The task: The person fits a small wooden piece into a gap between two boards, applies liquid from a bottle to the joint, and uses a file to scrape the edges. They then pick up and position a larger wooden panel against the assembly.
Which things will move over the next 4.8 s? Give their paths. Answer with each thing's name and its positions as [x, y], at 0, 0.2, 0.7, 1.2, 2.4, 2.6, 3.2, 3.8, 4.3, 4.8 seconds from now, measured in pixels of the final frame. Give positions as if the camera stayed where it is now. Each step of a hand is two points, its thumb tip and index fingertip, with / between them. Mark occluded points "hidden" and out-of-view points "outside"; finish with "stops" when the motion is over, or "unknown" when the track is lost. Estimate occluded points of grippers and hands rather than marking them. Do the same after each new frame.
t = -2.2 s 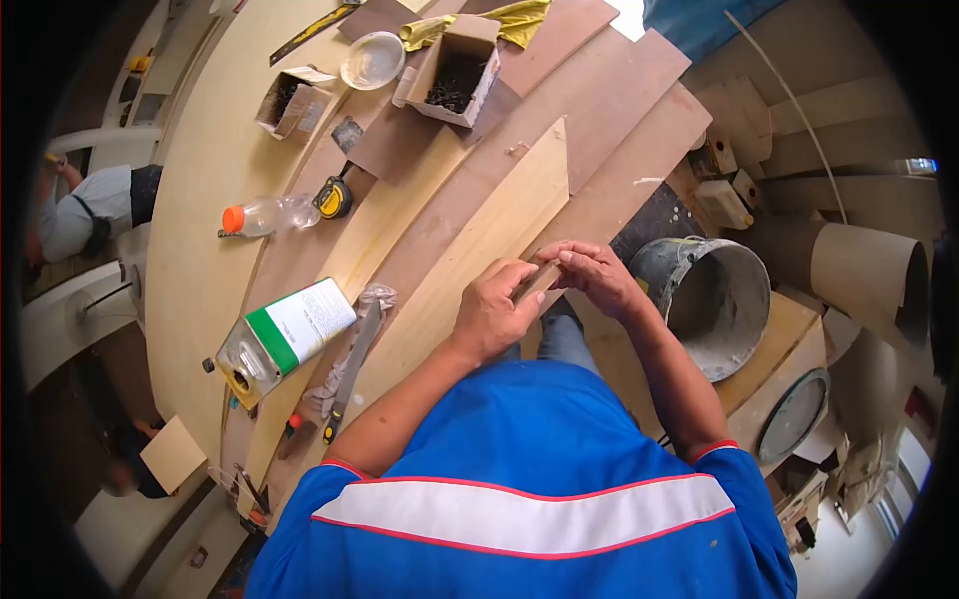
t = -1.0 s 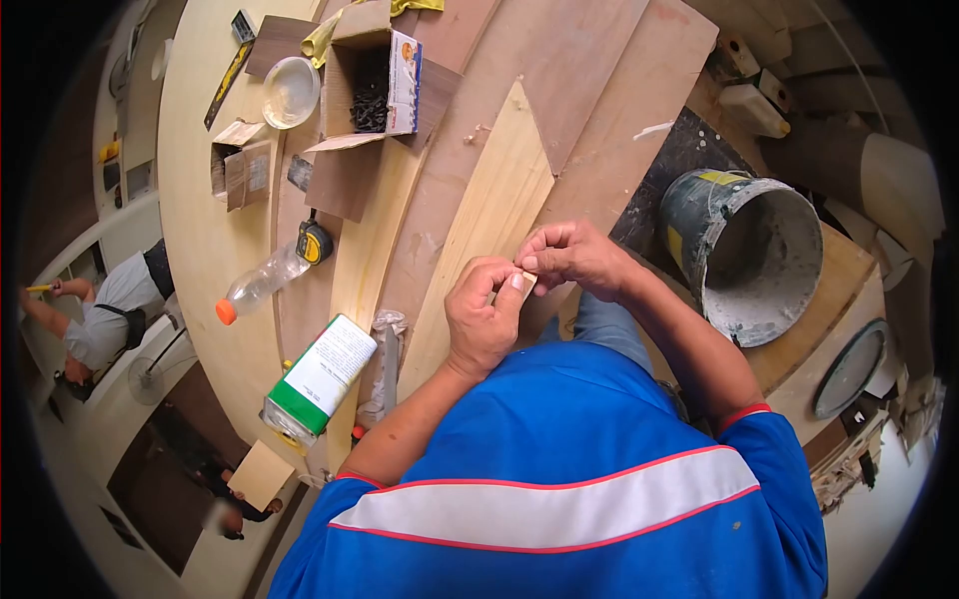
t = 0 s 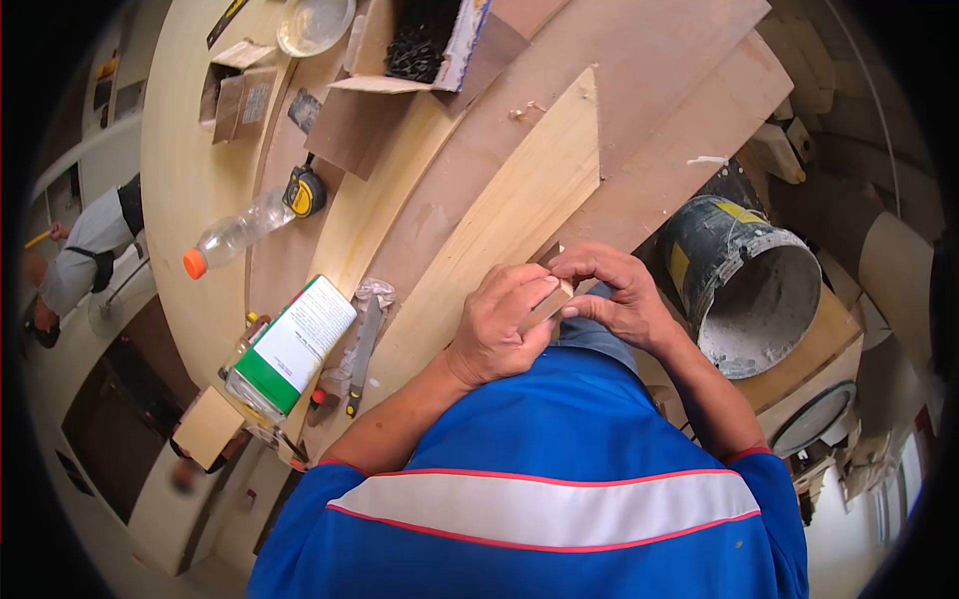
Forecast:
long brown laminated wooden board: [545, 304] [546, 305] [539, 303] [537, 300] [540, 302] [531, 261] [525, 302] [551, 274] [486, 378] [483, 378]
left hand: [546, 320]/[553, 282] [550, 323]/[552, 292] [545, 316]/[544, 290] [543, 315]/[544, 288] [544, 313]/[547, 285] [540, 308]/[547, 282] [534, 311]/[533, 277] [545, 285]/[549, 275] stops
right hand: [564, 309]/[557, 274] [566, 315]/[563, 279] [566, 306]/[571, 288] [565, 308]/[566, 285] [563, 304]/[566, 285] [562, 302]/[563, 285] [549, 296]/[552, 274] [549, 300]/[554, 276] [547, 296]/[551, 259] [550, 297]/[552, 260]

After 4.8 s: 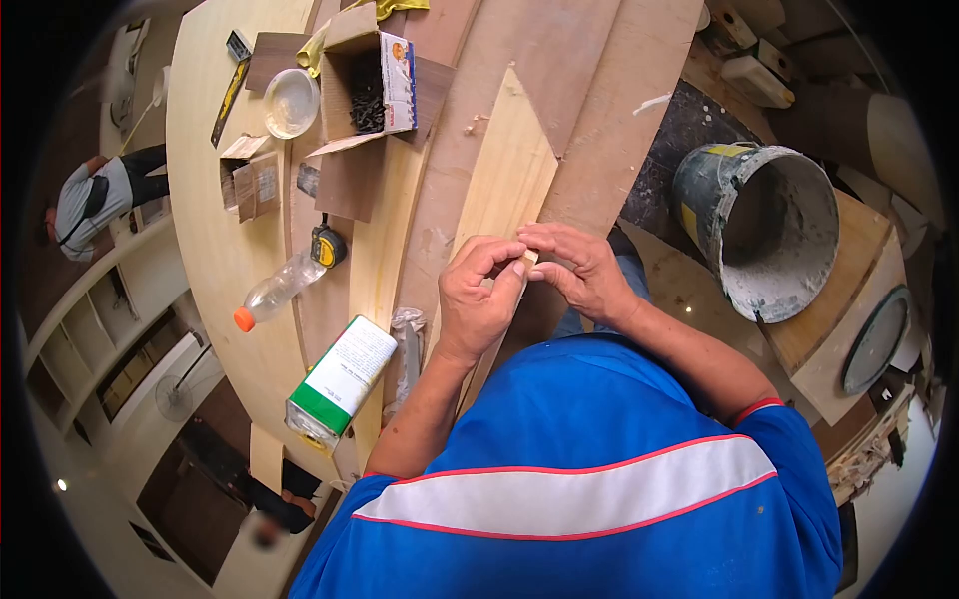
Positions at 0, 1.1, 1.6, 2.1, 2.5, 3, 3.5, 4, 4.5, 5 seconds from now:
long brown laminated wooden board: [487, 359] [528, 296] [528, 311] [528, 308] [531, 312] [516, 347] [516, 344] [522, 316] stops
left hand: [519, 264]/[521, 249] [525, 329]/[519, 288] [529, 345]/[517, 308] [526, 345]/[517, 306] [523, 347]/[515, 311] [515, 381]/[504, 335] [515, 375]/[507, 333] [520, 341]/[512, 302] [526, 342]/[515, 302] [533, 340]/[516, 302]
right hand: [532, 274]/[524, 240] [543, 302]/[530, 275] [549, 321]/[541, 292] [539, 326]/[536, 281] [541, 324]/[542, 273] [543, 326]/[522, 291] [542, 318]/[531, 293] [530, 327]/[524, 294] [535, 325]/[528, 293] [538, 321]/[532, 302]

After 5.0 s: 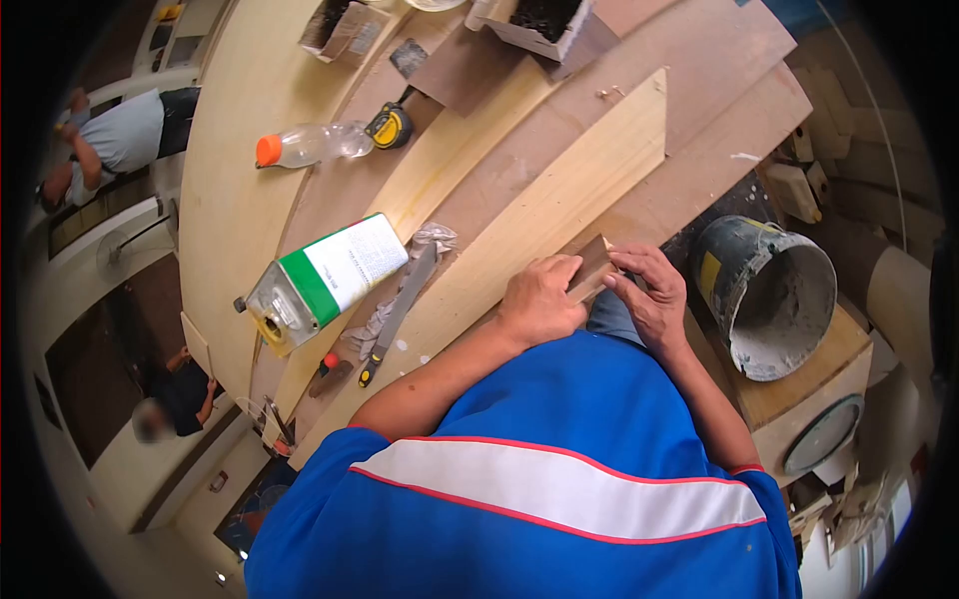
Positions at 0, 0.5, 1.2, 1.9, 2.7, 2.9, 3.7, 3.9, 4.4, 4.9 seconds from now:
long brown laminated wooden board: [589, 270] [583, 271] [377, 413] [381, 421] [377, 419] [376, 422] [415, 402] [401, 409] [413, 390] [429, 385]
bottle of amber liquid with dark cap: hidden [272, 283] [272, 283] [272, 283] [272, 283] [272, 283] [272, 283] [272, 283] [278, 274] [199, 380]
left hand: [579, 302]/[577, 259] [583, 307]/[575, 262] [596, 317]/[576, 275] [592, 315]/[573, 270] [591, 317]/[571, 272] [593, 320]/[571, 270] [226, 353]/[199, 348] [209, 311]/[199, 310] [290, 277]/[288, 272] [172, 390]/[176, 352]
right hand: [606, 280]/[612, 258] [609, 263]/[613, 264] [612, 265]/[620, 258] [622, 260]/[626, 252] [618, 259]/[621, 255] [623, 257]/[626, 256] [602, 293]/[614, 243] [610, 316]/[589, 257] [603, 292]/[582, 273] [605, 282]/[590, 274]

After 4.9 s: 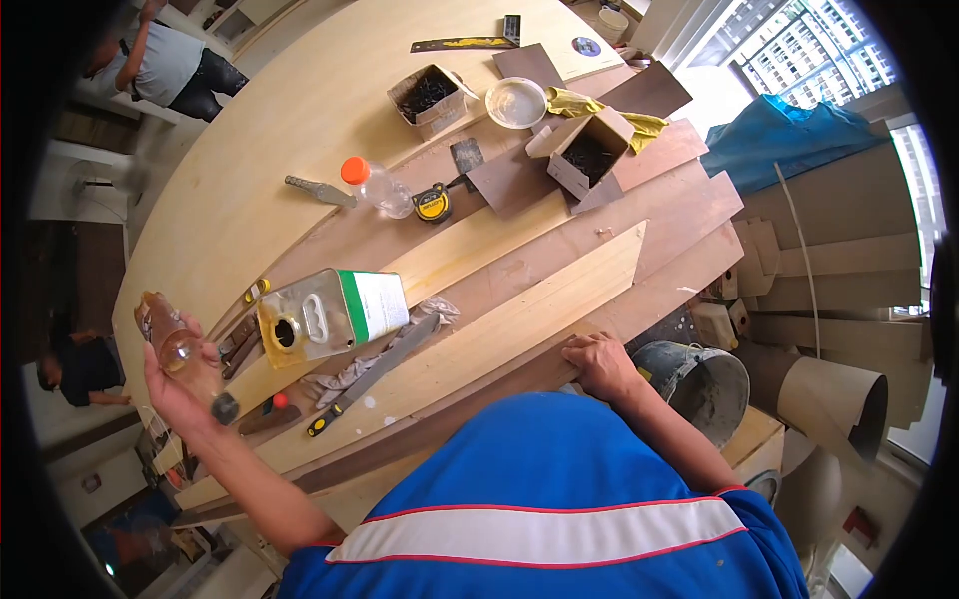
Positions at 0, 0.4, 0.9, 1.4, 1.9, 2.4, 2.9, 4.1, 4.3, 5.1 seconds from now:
long brown laminated wooden board: [412, 436] [440, 425] [483, 401] [517, 386] [537, 381] [541, 385] [540, 384] [544, 380] stops
bottle of amber liquid with dark cap: [180, 350] [427, 253] [476, 249] [609, 194] [667, 152] [672, 151] [666, 146] [688, 159] [682, 156] [666, 145]
left hand: [153, 342]/[168, 306] [433, 255]/[408, 228] [456, 241]/[448, 218] [624, 199]/[603, 162] [683, 160]/[665, 132] [691, 155]/[671, 128] [685, 148]/[666, 123] [705, 178]/[691, 143] [701, 173]/[684, 141] [688, 145]/[671, 125]

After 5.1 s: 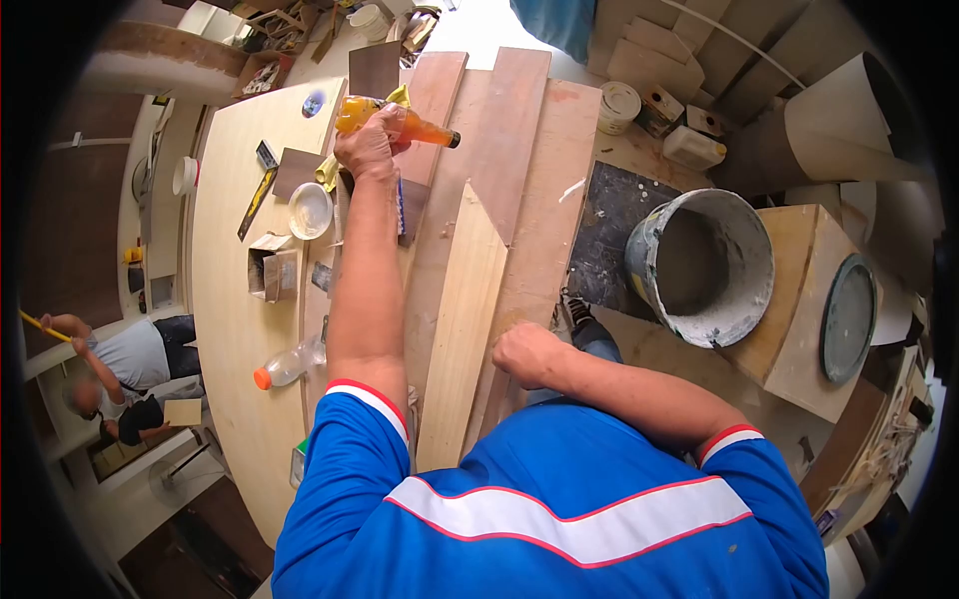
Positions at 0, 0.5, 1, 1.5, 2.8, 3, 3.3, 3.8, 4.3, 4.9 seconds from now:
long brown laminated wooden board: [494, 401] [488, 408] [443, 496] [439, 497] [462, 443] [467, 437] [464, 472] [459, 479] [445, 495] [437, 507]
bottle of amber liquid with dark cap: [393, 123] [404, 155] [392, 410] [296, 409] [319, 398] stops
left hand: [397, 105]/[374, 107] [352, 143]/[371, 143] [375, 398]/[392, 380] [318, 423]/[313, 413] [400, 388]/[389, 381] [473, 464]/[446, 443] [478, 500]/[455, 481] [466, 501]/[457, 483] [459, 513]/[451, 506] [449, 526]/[446, 522]
right hand: [520, 365]/[515, 365] [524, 365]/[518, 364] [526, 368]/[500, 361] [524, 377]/[495, 360] [526, 377]/[498, 349] [527, 380]/[500, 352] [511, 381]/[490, 350] [497, 362]/[496, 338] [486, 358]/[478, 348] [468, 370]/[471, 372]

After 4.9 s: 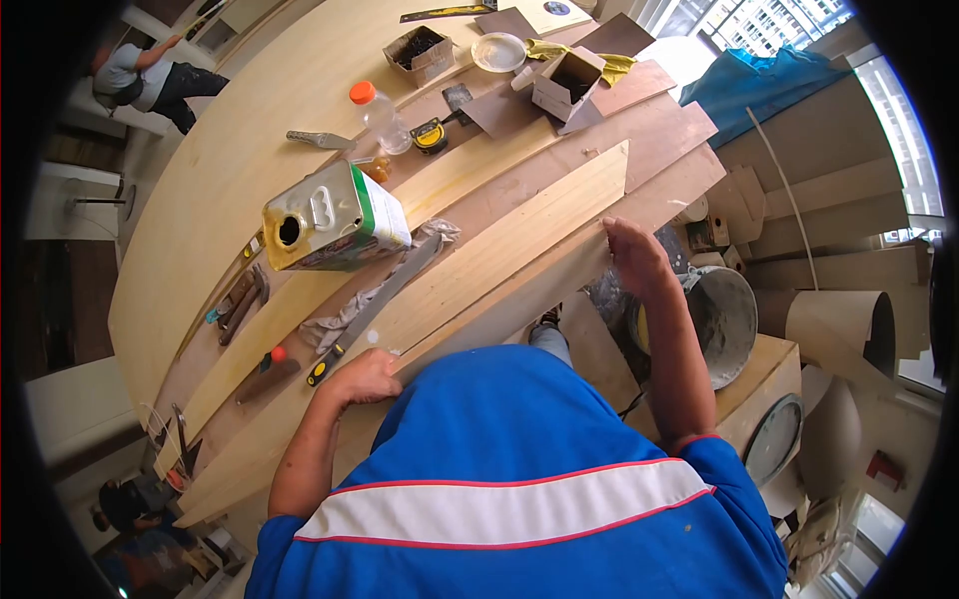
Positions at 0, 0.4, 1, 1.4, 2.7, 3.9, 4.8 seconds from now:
long brown laminated wooden board: [427, 344] [426, 344] [430, 356] [341, 434] [417, 375] [376, 417] [521, 296]
left hand: [394, 387]/[390, 383] [397, 388]/[392, 385] [399, 392]/[397, 388] [410, 389]/[410, 387] [387, 419]/[366, 386] [332, 446]/[347, 444] [507, 294]/[508, 266]
right hand: [609, 218]/[598, 226] [604, 215]/[599, 222] [616, 225]/[603, 229] [602, 266]/[574, 276] [559, 289]/[550, 280] [609, 269]/[602, 271] [601, 258]/[610, 274]

